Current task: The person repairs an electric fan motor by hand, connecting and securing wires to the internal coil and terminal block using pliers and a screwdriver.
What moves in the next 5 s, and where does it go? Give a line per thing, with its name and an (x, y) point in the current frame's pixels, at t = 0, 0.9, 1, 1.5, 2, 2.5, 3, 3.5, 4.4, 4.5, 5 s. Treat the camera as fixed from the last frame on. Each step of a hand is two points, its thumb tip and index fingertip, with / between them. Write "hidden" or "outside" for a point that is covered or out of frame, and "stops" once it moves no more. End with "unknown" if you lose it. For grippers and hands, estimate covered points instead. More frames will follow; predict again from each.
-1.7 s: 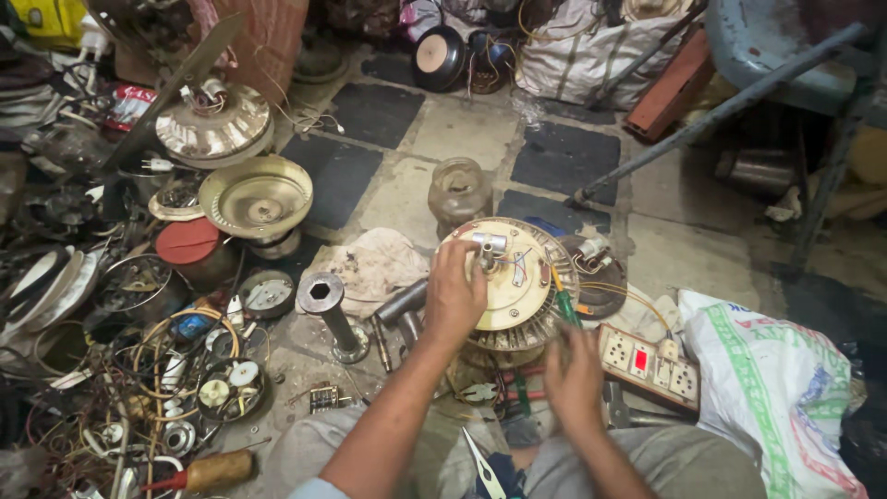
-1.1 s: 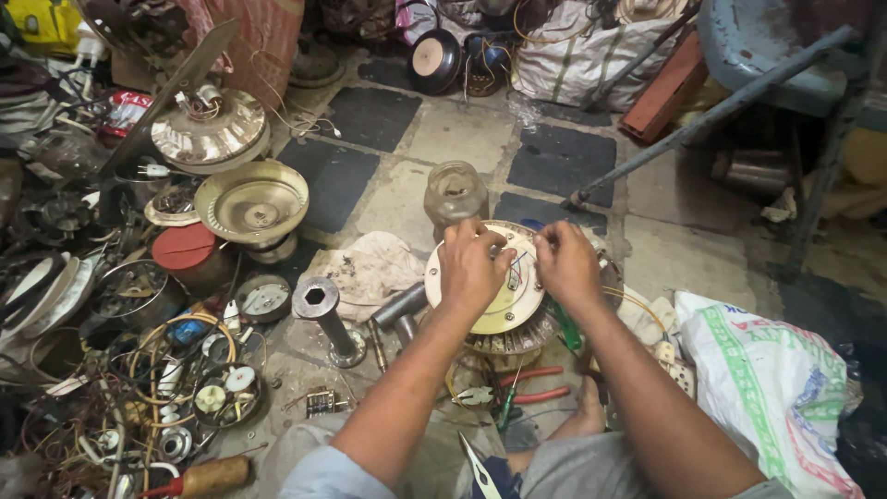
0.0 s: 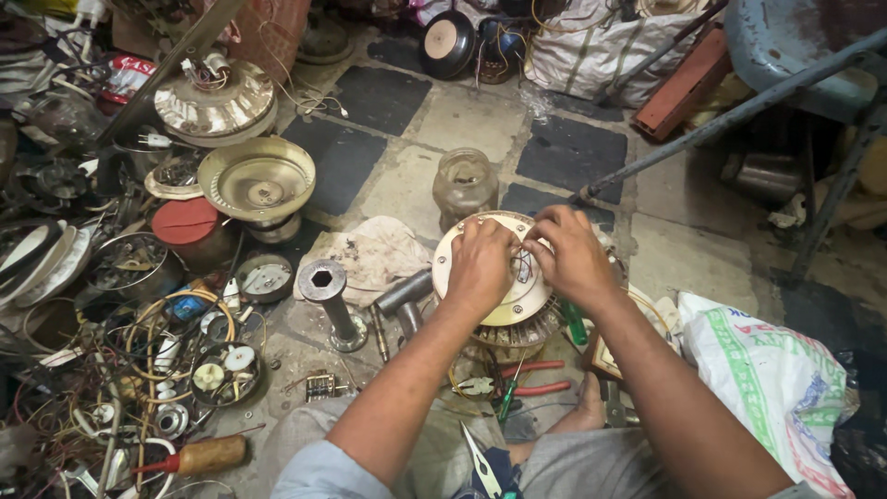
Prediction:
left hand: (511, 256)/(514, 242) (511, 243)/(511, 235) (511, 245)/(510, 236) (509, 256)/(514, 248) (514, 263)/(519, 244) (512, 263)/(515, 252) (509, 264)/(513, 254) (508, 264)/(512, 255) (519, 264)/(515, 242) (520, 277)/(524, 261) (526, 273)/(537, 252)
right hand: (528, 248)/(533, 234) (547, 234)/(558, 234) (541, 238)/(551, 242) (531, 250)/(534, 244) (532, 255)/(533, 253) (542, 259)/(543, 249) (530, 273)/(528, 261) (533, 276)/(530, 256) (546, 255)/(555, 249) (549, 248)/(556, 244) (549, 258)/(557, 254)

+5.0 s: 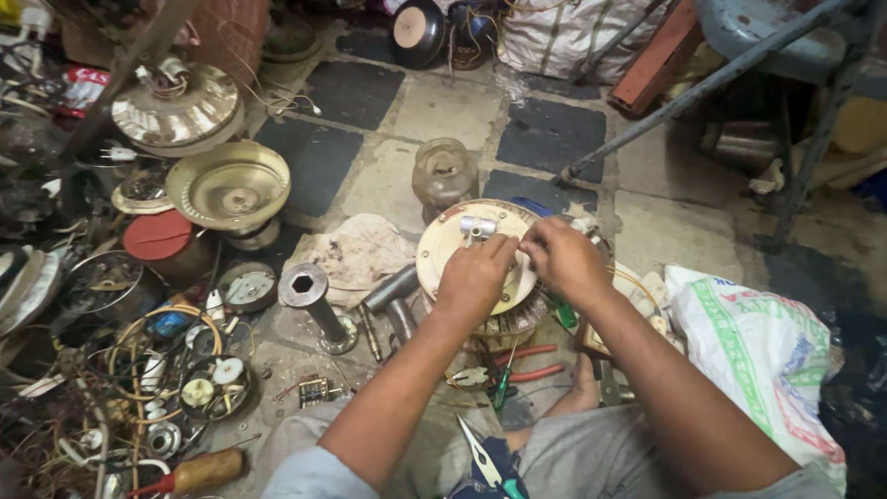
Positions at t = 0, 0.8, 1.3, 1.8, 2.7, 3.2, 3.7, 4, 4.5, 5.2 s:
right hand: (523, 245)/(531, 241) (530, 251)/(536, 238) (527, 248)/(525, 248) (530, 240)/(527, 245) (543, 266)/(539, 273) (520, 243)/(523, 241) (521, 252)/(525, 253) (526, 254)/(526, 260) (522, 262)/(534, 246) (529, 276)/(533, 264)

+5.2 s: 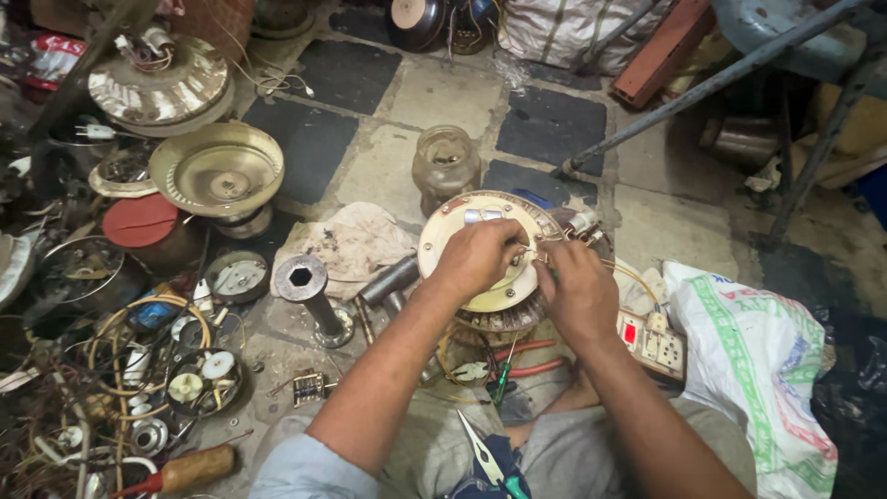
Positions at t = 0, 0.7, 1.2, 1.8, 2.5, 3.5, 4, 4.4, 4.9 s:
left hand: (521, 249)/(523, 241) (443, 267)/(445, 251) (443, 286)/(445, 273) (449, 279)/(452, 265) (496, 235)/(498, 230) (488, 249)/(490, 227) (494, 230)/(493, 218) (496, 231)/(505, 220) (499, 238)/(505, 221)
right hand: (544, 262)/(548, 250) (543, 279)/(547, 264) (526, 258)/(536, 239) (555, 238)/(543, 243) (529, 232)/(521, 231) (493, 210)/(505, 205) (510, 212)/(514, 225) (516, 223)/(519, 226) (520, 211)/(522, 217)

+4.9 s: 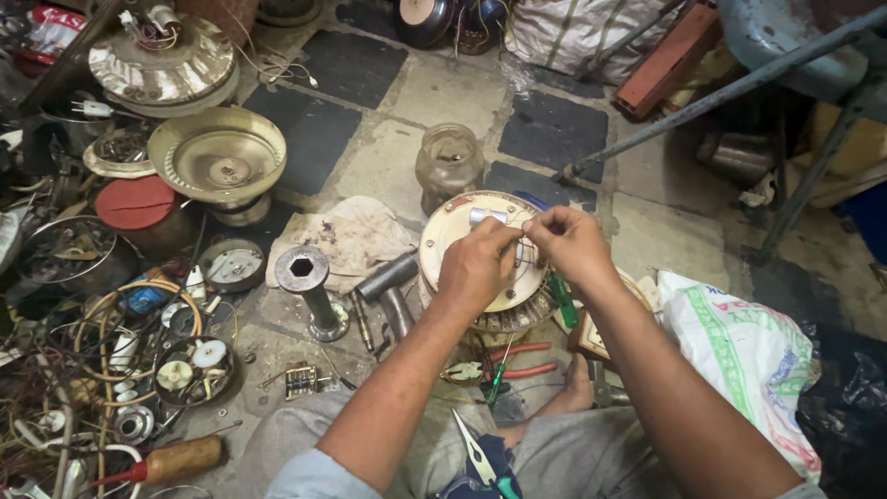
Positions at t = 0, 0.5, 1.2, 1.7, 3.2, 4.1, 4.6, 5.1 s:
cream ceiling fan motor with wires: (486, 256) (487, 256) (486, 255) (484, 256) (489, 264) (519, 268) stops
yellow and black test leads: hidden hidden hidden hidden hidden (448, 348) (386, 372) (465, 367)
left hand: (513, 248)/(519, 232) (512, 253)/(519, 246) (514, 236)/(511, 229) (509, 237)/(515, 224) (511, 239)/(513, 227) (451, 372)/(443, 360) (427, 403)/(444, 380) (450, 425)/(468, 400)
right hand: (531, 222)/(533, 229) (551, 227)/(555, 241) (523, 236)/(526, 229) (529, 240)/(527, 241) (537, 245)/(536, 251) (499, 437)/(499, 405) (525, 462)/(512, 443) (506, 448)/(503, 436)

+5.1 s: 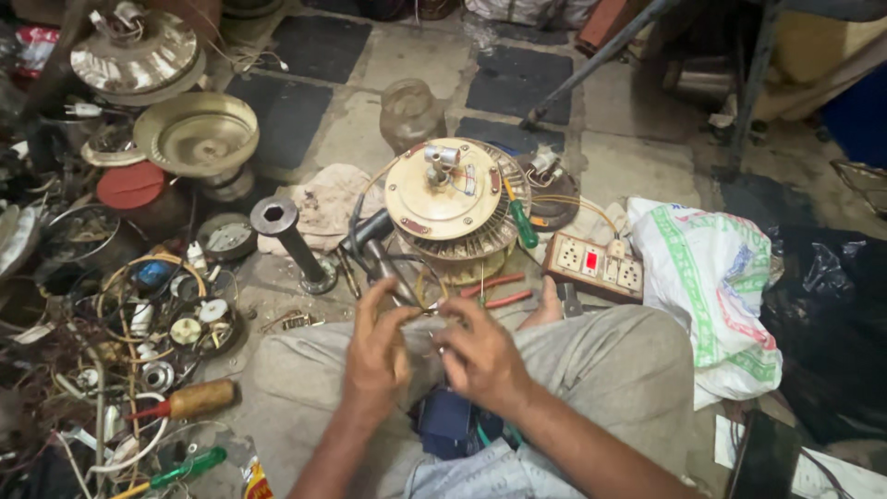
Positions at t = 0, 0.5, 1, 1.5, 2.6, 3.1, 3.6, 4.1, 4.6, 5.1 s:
yellow and black test leads: (409, 284) (375, 332) (399, 330) (390, 339) (374, 310) (372, 307) (435, 302) (458, 276) (464, 252) (460, 251)
plug with yellow wire: (617, 248) (617, 248) (617, 248) (617, 248) (624, 266) (591, 258) stops
left hand: (402, 334)/(411, 309) (334, 302)/(362, 286) (380, 324)/(395, 306) (354, 299)/(387, 301) (360, 290)/(366, 290) (364, 286)/(371, 285) (419, 280)/(419, 274) (447, 262)/(446, 261) (440, 235)/(434, 238) (444, 237)/(438, 238)
right hand: (450, 350)/(442, 337) (490, 332)/(504, 326) (480, 337)/(481, 333) (517, 336)/(504, 337) (611, 271)/(626, 266) (581, 273)/(586, 258) (536, 272)/(535, 274) (499, 271)/(492, 268) (508, 273)/(505, 267) (508, 273)/(505, 266)

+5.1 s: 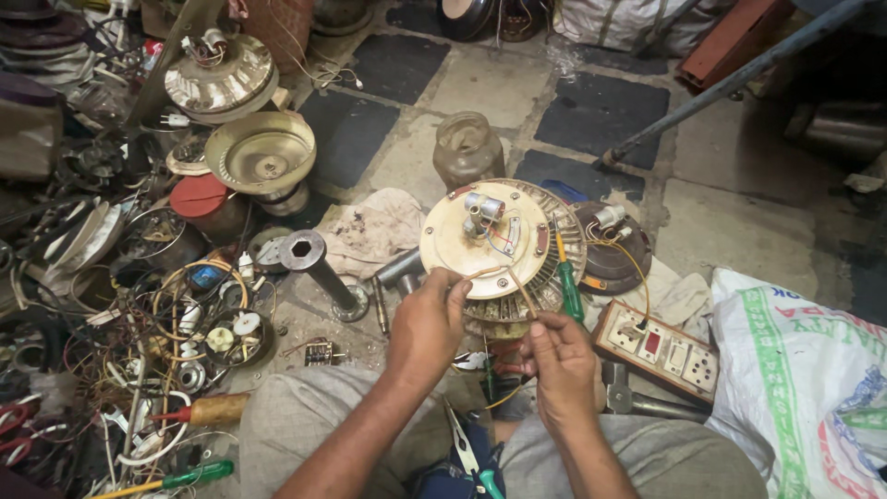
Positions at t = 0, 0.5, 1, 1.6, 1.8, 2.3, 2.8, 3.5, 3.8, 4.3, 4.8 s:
yellow and black test leads: (482, 298) (492, 281) (495, 269) (472, 320) (472, 312) (455, 294) (458, 274) (469, 238) (484, 195) (483, 201) (440, 307)
left hand: (463, 284)/(457, 283) (456, 228)/(450, 225) (457, 210)/(450, 207) (391, 275)/(390, 259) (396, 263)/(393, 249) (403, 258)/(398, 244) (402, 255)/(396, 241) (401, 230)/(393, 215) (435, 201)/(425, 192) (428, 196)/(421, 188) (408, 296)/(421, 296)
right hand: (538, 328)/(537, 317) (539, 322)/(537, 312) (546, 315)/(545, 306) (580, 315)/(579, 292) (567, 297)/(566, 273) (525, 271)/(523, 252) (523, 220)/(520, 204) (551, 213)/(548, 198) (550, 211)/(546, 197) (553, 212)/(552, 196) (508, 310)/(511, 287)

